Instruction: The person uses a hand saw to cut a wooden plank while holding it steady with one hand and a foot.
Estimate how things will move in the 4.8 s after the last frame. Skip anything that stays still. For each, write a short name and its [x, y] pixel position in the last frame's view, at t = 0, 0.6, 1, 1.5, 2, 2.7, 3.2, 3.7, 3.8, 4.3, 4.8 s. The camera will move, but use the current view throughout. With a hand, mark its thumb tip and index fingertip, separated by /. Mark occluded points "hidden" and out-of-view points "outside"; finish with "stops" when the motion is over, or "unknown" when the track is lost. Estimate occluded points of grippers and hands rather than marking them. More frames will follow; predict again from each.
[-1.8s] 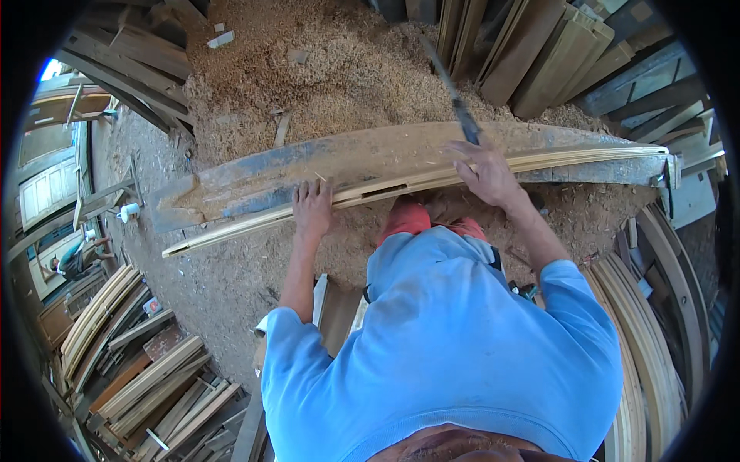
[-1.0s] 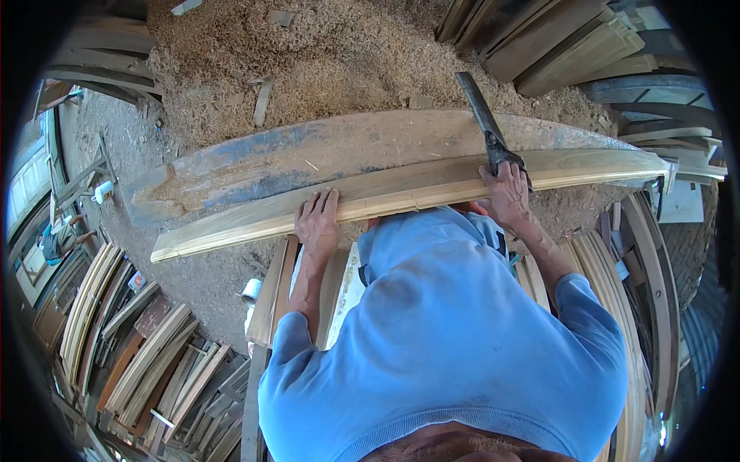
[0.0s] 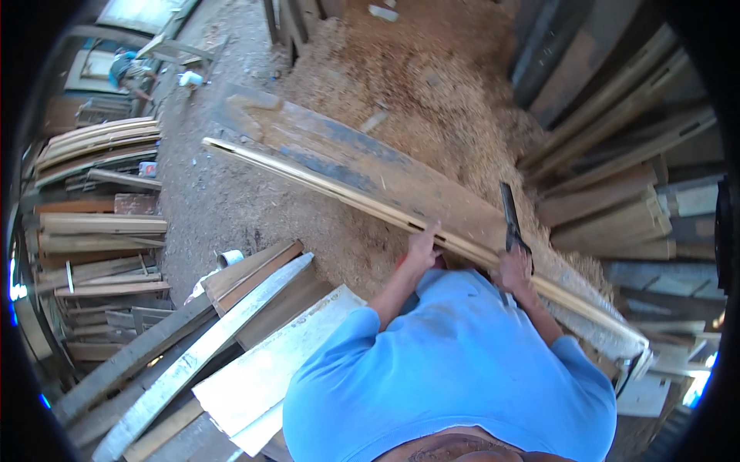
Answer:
long grooved wooden plank: [428, 233] [425, 242] [425, 264] [354, 282] [248, 296] [197, 325] [398, 346] [561, 349] [565, 357] [547, 348] [533, 324]
black-handled hand saw: [512, 229] [518, 230] [524, 244] [467, 255] [367, 269] [325, 301] [422, 403] [505, 434] [519, 429] [526, 369] [531, 356]
left hand: [436, 223]/[433, 223] [407, 245]/[418, 231] [377, 261]/[399, 234] [281, 257]/[306, 235] [185, 298]/[189, 259] [122, 382]/[114, 346] [315, 353]/[313, 292] [402, 279]/[411, 265] [410, 282]/[421, 267] [399, 296]/[411, 283] [383, 286]/[394, 269]
right hand: [492, 275]/[499, 255] [504, 274]/[511, 262] [502, 307]/[517, 286] [431, 337]/[455, 319] [360, 341]/[374, 329] [308, 331]/[313, 313] [369, 390]/[423, 364] [494, 424]/[529, 408] [515, 420]/[542, 405] [554, 366]/[553, 353] [552, 345]/[552, 334]

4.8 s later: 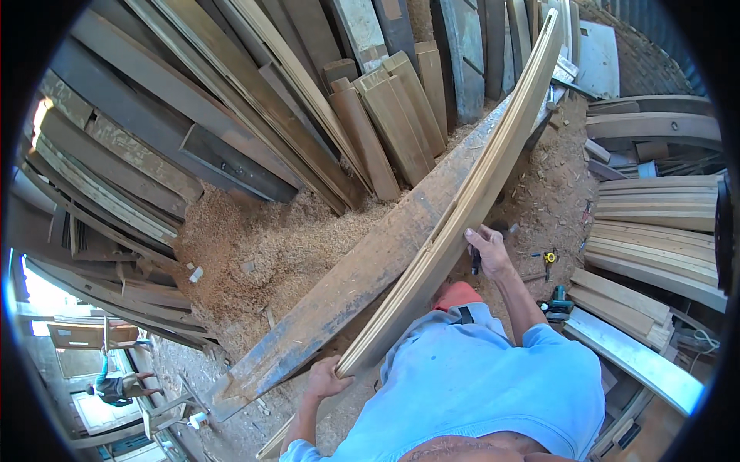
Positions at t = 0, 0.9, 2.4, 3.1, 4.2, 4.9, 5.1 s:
long grooved wooden plank: [437, 252] [397, 229] [416, 197] [412, 217] [423, 216] stops
black-handled hand saw: [475, 256] [510, 241] [484, 105] [438, 113] [461, 180] [456, 184] [454, 184]
left hand: [352, 380]/[345, 365] [352, 311]/[342, 290] [417, 217]/[402, 206] [417, 228]/[402, 215] [429, 208]/[418, 193] stops
right hand: [465, 232]/[460, 227] [517, 231]/[517, 221] [516, 124]/[506, 100] [484, 141]/[466, 122] [498, 193]/[487, 182] [492, 193]/[483, 185] [489, 192]/[481, 185]

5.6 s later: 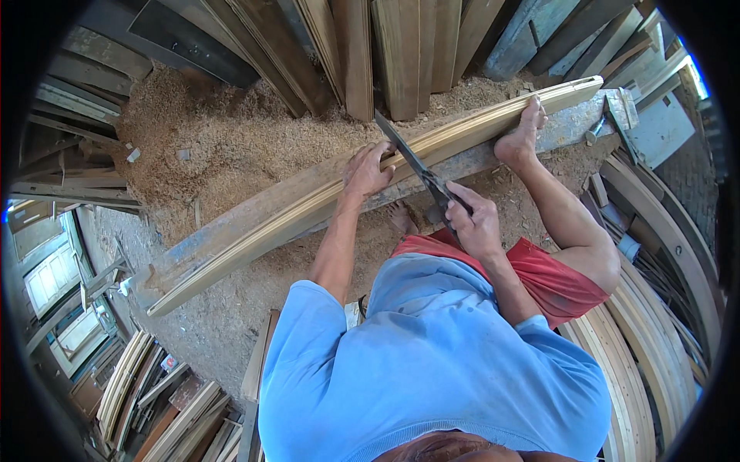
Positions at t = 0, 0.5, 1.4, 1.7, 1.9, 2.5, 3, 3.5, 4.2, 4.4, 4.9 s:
black-handled hand saw: [422, 172] [421, 170] [414, 162] [417, 162] [425, 177] [419, 165] [416, 160] [434, 184] [409, 146] [434, 186] [436, 190]
left hand: [392, 169]/[390, 150] [393, 169]/[391, 151] [391, 171]/[386, 148] [348, 199]/[326, 177] stops
right hand: [453, 202]/[449, 185] [453, 201]/[449, 185] [441, 187]/[437, 173] [447, 189]/[441, 174] [455, 205]/[448, 188] [449, 185]/[442, 170] [447, 171]/[440, 158] [469, 202]/[461, 189] [437, 163]/[430, 152] [465, 205]/[457, 191] [464, 212]/[456, 196]

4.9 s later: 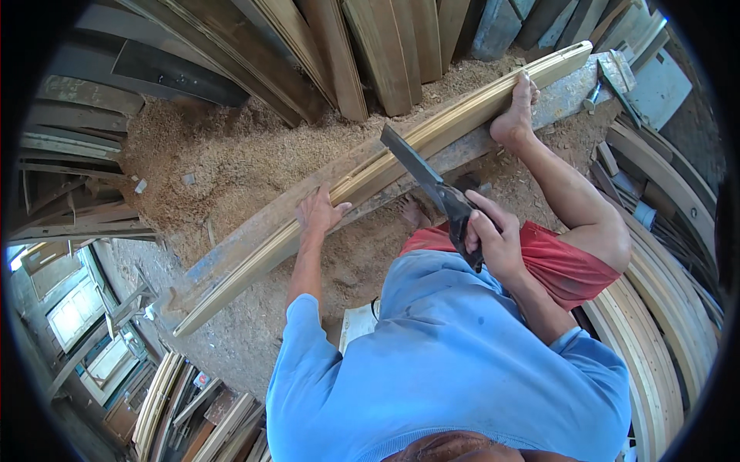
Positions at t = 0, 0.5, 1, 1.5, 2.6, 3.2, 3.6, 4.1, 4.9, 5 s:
long grooved wooden plank: [363, 184] [364, 185] [365, 185] [364, 184] [366, 185] [391, 193] [395, 195] [376, 181] [369, 182] [368, 182]
black-handled hand saw: [434, 185] [433, 186] [432, 186] [434, 189] [418, 172] [455, 110] [438, 122] [425, 146] [420, 169] [419, 169]
left hand: [350, 208]/[329, 187] [349, 208]/[330, 188] [350, 207]/[329, 188] [349, 207]/[329, 190] [352, 207]/[332, 190] [353, 230]/[347, 210] [354, 239]/[350, 215] [351, 210]/[335, 192] stops
right hand: [464, 204]/[455, 188] [469, 210]/[460, 194] [465, 210]/[456, 191] [469, 213]/[458, 195] [451, 198]/[444, 180] [489, 157]/[485, 131] [480, 165]/[475, 143] [463, 173]/[459, 151] [455, 197]/[450, 176] [456, 198]/[451, 178]

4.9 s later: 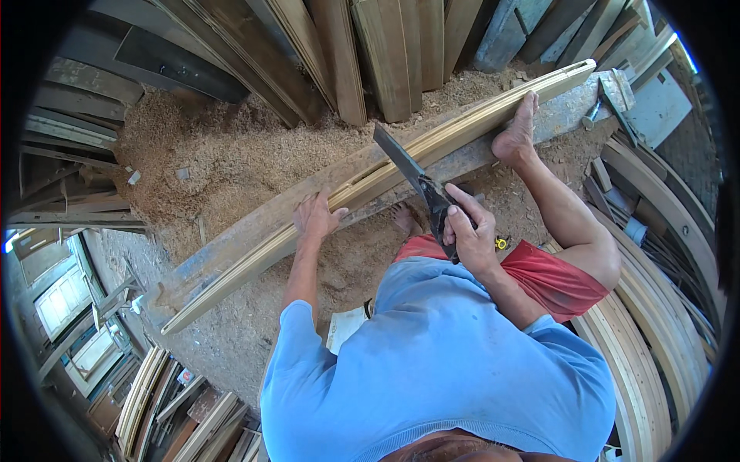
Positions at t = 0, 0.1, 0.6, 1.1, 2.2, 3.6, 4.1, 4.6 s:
black-handled hand saw: [417, 178] [417, 178] [421, 185] [431, 196] [409, 171] [413, 176] [415, 179] [496, 173]
right hand: [452, 207]/[447, 186] [453, 207]/[448, 187] [453, 210]/[447, 192] [462, 219]/[455, 200] [440, 197]/[434, 179] [443, 192]/[436, 176] [442, 196]/[436, 178] [523, 226]/[521, 200]

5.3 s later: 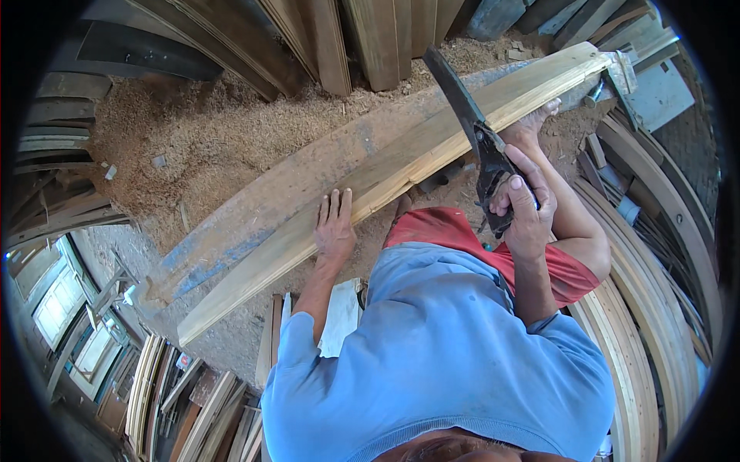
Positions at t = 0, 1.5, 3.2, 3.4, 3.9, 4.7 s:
long grooved wooden plank: [382, 182] [453, 127] [448, 120] [442, 124] [365, 192] [338, 250]
black-handled hand saw: [476, 129] [378, 144] [490, 140] [487, 145] [424, 151] [340, 207]
left hand: [344, 221]/[347, 190] [326, 75]/[353, 76] [425, 136]/[422, 104] [392, 153]/[381, 131] [407, 167]/[397, 148] [337, 274]/[310, 273]
right hand: [513, 176]/[506, 150] [444, 197]/[417, 185] [509, 197]/[496, 189] [507, 200]/[495, 192] [476, 188]/[465, 194] [399, 206]/[395, 212]

